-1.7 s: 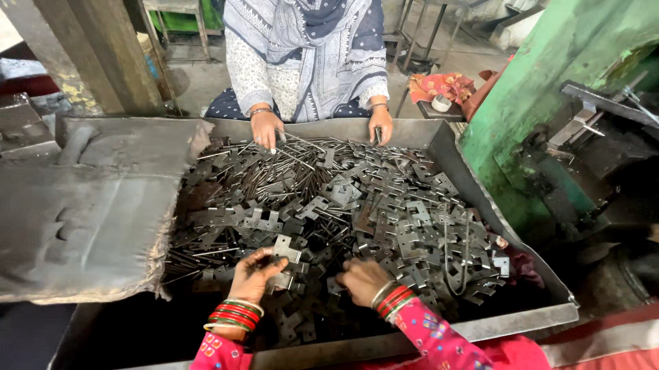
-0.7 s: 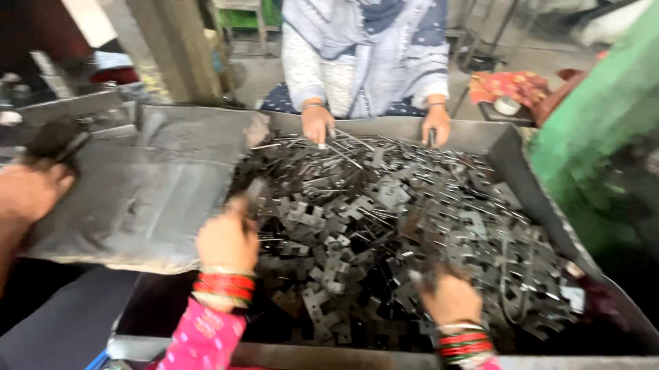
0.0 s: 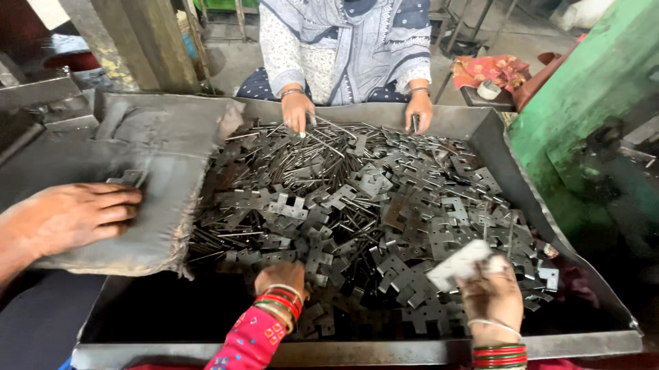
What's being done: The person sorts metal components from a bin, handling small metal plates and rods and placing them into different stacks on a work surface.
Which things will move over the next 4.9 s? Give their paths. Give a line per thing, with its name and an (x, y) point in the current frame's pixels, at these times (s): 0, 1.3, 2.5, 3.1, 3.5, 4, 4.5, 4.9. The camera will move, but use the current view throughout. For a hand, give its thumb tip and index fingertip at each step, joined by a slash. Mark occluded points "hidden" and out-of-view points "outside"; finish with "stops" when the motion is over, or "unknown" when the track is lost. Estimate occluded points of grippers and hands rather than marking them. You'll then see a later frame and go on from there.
notched steel hinge plate: (459, 265) (379, 278) (153, 197) (153, 197) hidden hidden hidden hidden
notched steel hinge plate: hidden (366, 282) (124, 207) hidden hidden hidden hidden hidden
notched steel hinge plate: hidden hidden (484, 256) (369, 290) (317, 235) (361, 261) (213, 179) (132, 190)
thin steel rod: hidden hidden hidden hidden (388, 290) (371, 268) hidden hidden
notched steel hinge plate: hidden hidden hidden hidden hidden hidden (386, 281) (413, 281)
left hand: (305, 286)/(293, 274) (377, 294)/(368, 267) (361, 320)/(376, 296) (346, 314)/(356, 307) (300, 237)/(299, 210) (358, 289)/(356, 258) (199, 212)/(198, 185) (149, 197)/(123, 176)
right hand: (490, 265)/(494, 254) (388, 261)/(370, 264) (502, 261)/(492, 254) (383, 300)/(371, 287) (398, 288)/(396, 277) (372, 272)/(362, 262) (394, 272)/(391, 268) (429, 274)/(424, 265)

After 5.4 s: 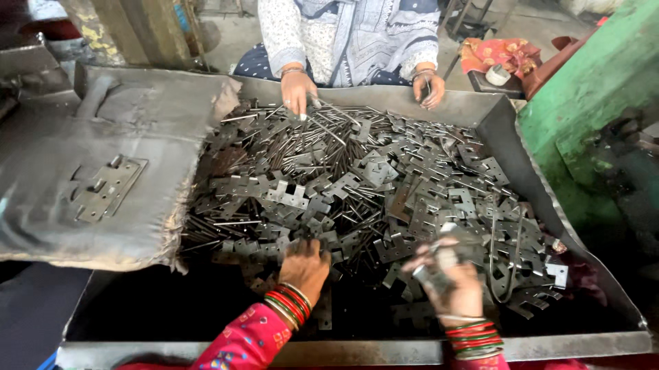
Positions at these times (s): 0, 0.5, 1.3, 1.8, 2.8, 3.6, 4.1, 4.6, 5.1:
notched steel hinge plate: (432, 269) (316, 239) (288, 196) (116, 182) hidden hidden hidden hidden hidden
notched steel hinge plate: hidden hidden hidden (428, 271) (320, 224) (284, 208) (328, 211) (148, 164) (148, 164)
thin steel rod: hidden hidden hidden hidden (434, 280) (398, 233) (359, 249) hidden hidden
left hand: (316, 272)/(323, 253) (295, 223)/(301, 218) (275, 227)/(281, 210) (208, 180)/(175, 149) (313, 238)/(313, 219) (275, 214)/(278, 201) (309, 237)/(302, 231) (204, 178)/(172, 147) (319, 274)/(302, 254)
right hand: (447, 261)/(439, 247) (366, 304)/(356, 294) (376, 282)/(394, 278) (423, 281)/(437, 271) (447, 262)/(453, 237) (418, 218)/(420, 212) (354, 247)/(351, 232) (413, 249)/(406, 236) (497, 239)/(484, 222)

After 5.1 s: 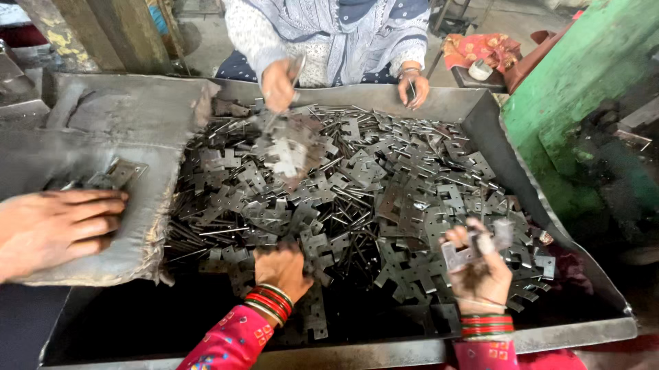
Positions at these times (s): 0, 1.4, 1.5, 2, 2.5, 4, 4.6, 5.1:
notched steel hinge plate: (476, 245) (385, 260) (345, 264) (103, 173) (100, 195) hidden hidden hidden
notched steel hinge plate: hidden (316, 245) (341, 265) (90, 181) (80, 199) hidden hidden hidden
rusty notched hinge plate: hidden hidden hidden hidden (447, 209) (196, 159) (103, 197) (103, 197)
notched steel hinge plate: hidden hidden hidden hidden hidden hidden (439, 222) (407, 241)
left hand: (310, 280)/(292, 260) (323, 248)/(321, 235) (353, 281)/(342, 260) (118, 188)/(109, 166) (302, 262)/(309, 255) (182, 198)/(177, 175) (300, 259)/(309, 237) (307, 260)/(301, 246)
right hand: (483, 236)/(470, 219) (391, 241)/(374, 237) (357, 247)/(338, 252) (405, 239)/(412, 213) (461, 228)/(449, 208) (421, 256)/(422, 228) (464, 218)/(466, 213) (398, 236)/(389, 229)

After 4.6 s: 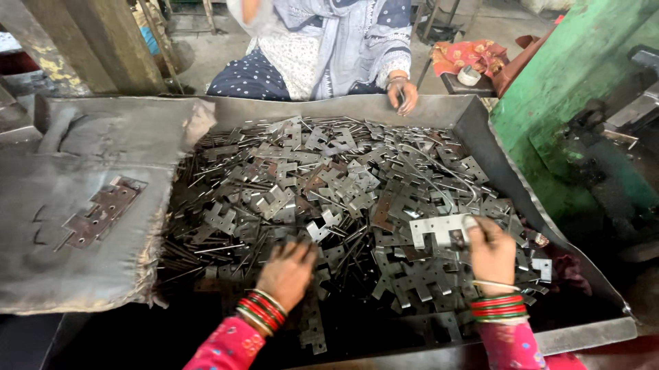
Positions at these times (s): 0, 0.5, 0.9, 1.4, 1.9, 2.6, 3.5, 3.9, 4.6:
notched steel hinge plate: (441, 229) (410, 249) (349, 249) (388, 261) (160, 165) (39, 217) hidden hidden hidden
notched steel hinge plate: hidden (316, 269) (309, 263) (325, 252) (155, 170) (21, 221) hidden hidden hidden
notched steel hinge plate: hidden hidden hidden hidden hidden (426, 246) (349, 287) (392, 264) (342, 253)
left hand: (302, 269)/(311, 246) (309, 270)/(303, 256) (291, 263)/(296, 263) (328, 265)/(324, 250) (152, 207)/(147, 191) (268, 257)/(271, 245) (314, 251)/(320, 240) (300, 228)/(307, 238) (324, 272)/(324, 242)
right hand: (465, 224)/(467, 219) (401, 244)/(391, 237) (362, 258)/(355, 246) (386, 255)/(374, 252) (392, 282)/(403, 268) (466, 252)/(454, 232) (353, 292)/(354, 288) (363, 277)/(364, 273) (349, 265)/(360, 251)

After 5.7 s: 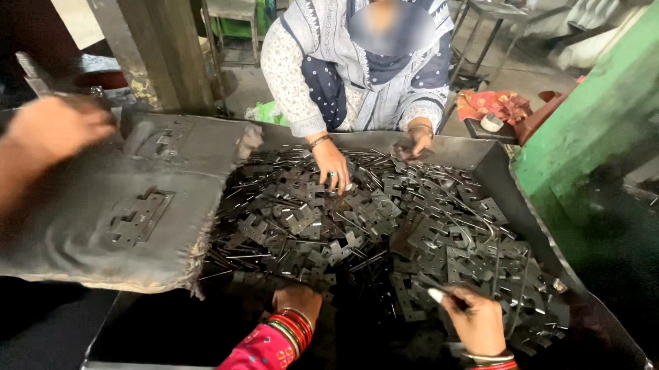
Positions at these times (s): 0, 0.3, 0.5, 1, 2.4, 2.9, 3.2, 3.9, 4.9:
notched steel hinge plate: (432, 286) (478, 281) (484, 279) (311, 252) (203, 187) (156, 219) (156, 219) (156, 219) hidden
notched steel hinge plate: hidden hidden hidden hidden hidden (425, 292) (473, 258) (327, 274) (352, 291)
left hand: (306, 314)/(306, 310) (317, 298)/(310, 288) (294, 242)/(291, 238) (299, 255)/(297, 236) (222, 211)/(202, 193) (335, 323)/(336, 314) (327, 321)/(330, 307) (307, 270)/(306, 251) (355, 302)/(356, 280)
right hand: (443, 299)/(446, 287) (504, 292)/(494, 284) (497, 275)/(485, 262) (382, 325)/(381, 313) (441, 293)/(449, 285) (427, 314)/(437, 303) (499, 279)/(489, 289) (379, 302)/(366, 288) (366, 272)/(349, 275)

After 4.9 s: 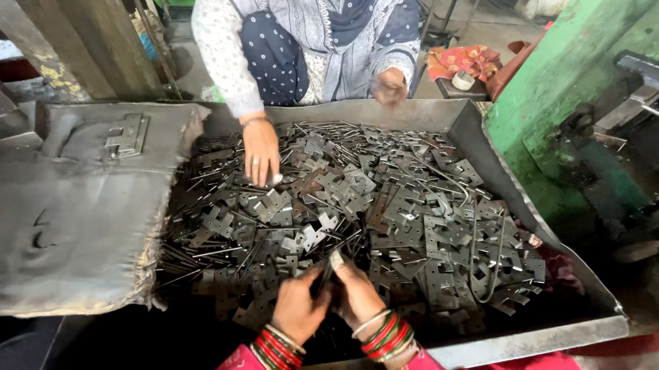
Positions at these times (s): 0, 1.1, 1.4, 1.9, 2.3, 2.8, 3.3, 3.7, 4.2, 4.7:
notched steel hinge plate: (325, 275) (91, 221) (91, 221) (91, 221) hidden hidden hidden hidden hidden hidden
notched steel hinge plate: hidden (432, 257) (348, 248) (412, 260) (309, 254) (80, 205) (96, 216) stops
notched steel hinge plate: hidden hidden hidden (275, 231) (303, 259) (77, 209) (79, 225) (79, 225) (79, 225) hidden
notched steel hinge plate: hidden hidden hidden hidden hidden hidden (498, 261) (377, 252) (426, 258) (318, 268)
notched steel hinge plate: hidden hidden hidden hidden hidden hidden hidden (297, 264) (263, 221) (312, 270)
left hand: (328, 288)/(328, 264) (268, 283)/(249, 281) (276, 271)/(266, 259) (269, 237)/(273, 231) (298, 268)/(301, 254) (113, 216)/(82, 194) (288, 285)/(299, 265) (296, 267)/(290, 262) (242, 240)/(250, 216) (307, 274)/(308, 252)
right hand: (338, 254)/(322, 259) (431, 250)/(415, 243) (349, 256)/(360, 254) (421, 235)/(417, 237) (339, 268)/(345, 248) (436, 262)/(443, 250) (530, 245)/(497, 246) (369, 254)/(390, 258) (434, 234)/(426, 238) (341, 286)/(348, 265)

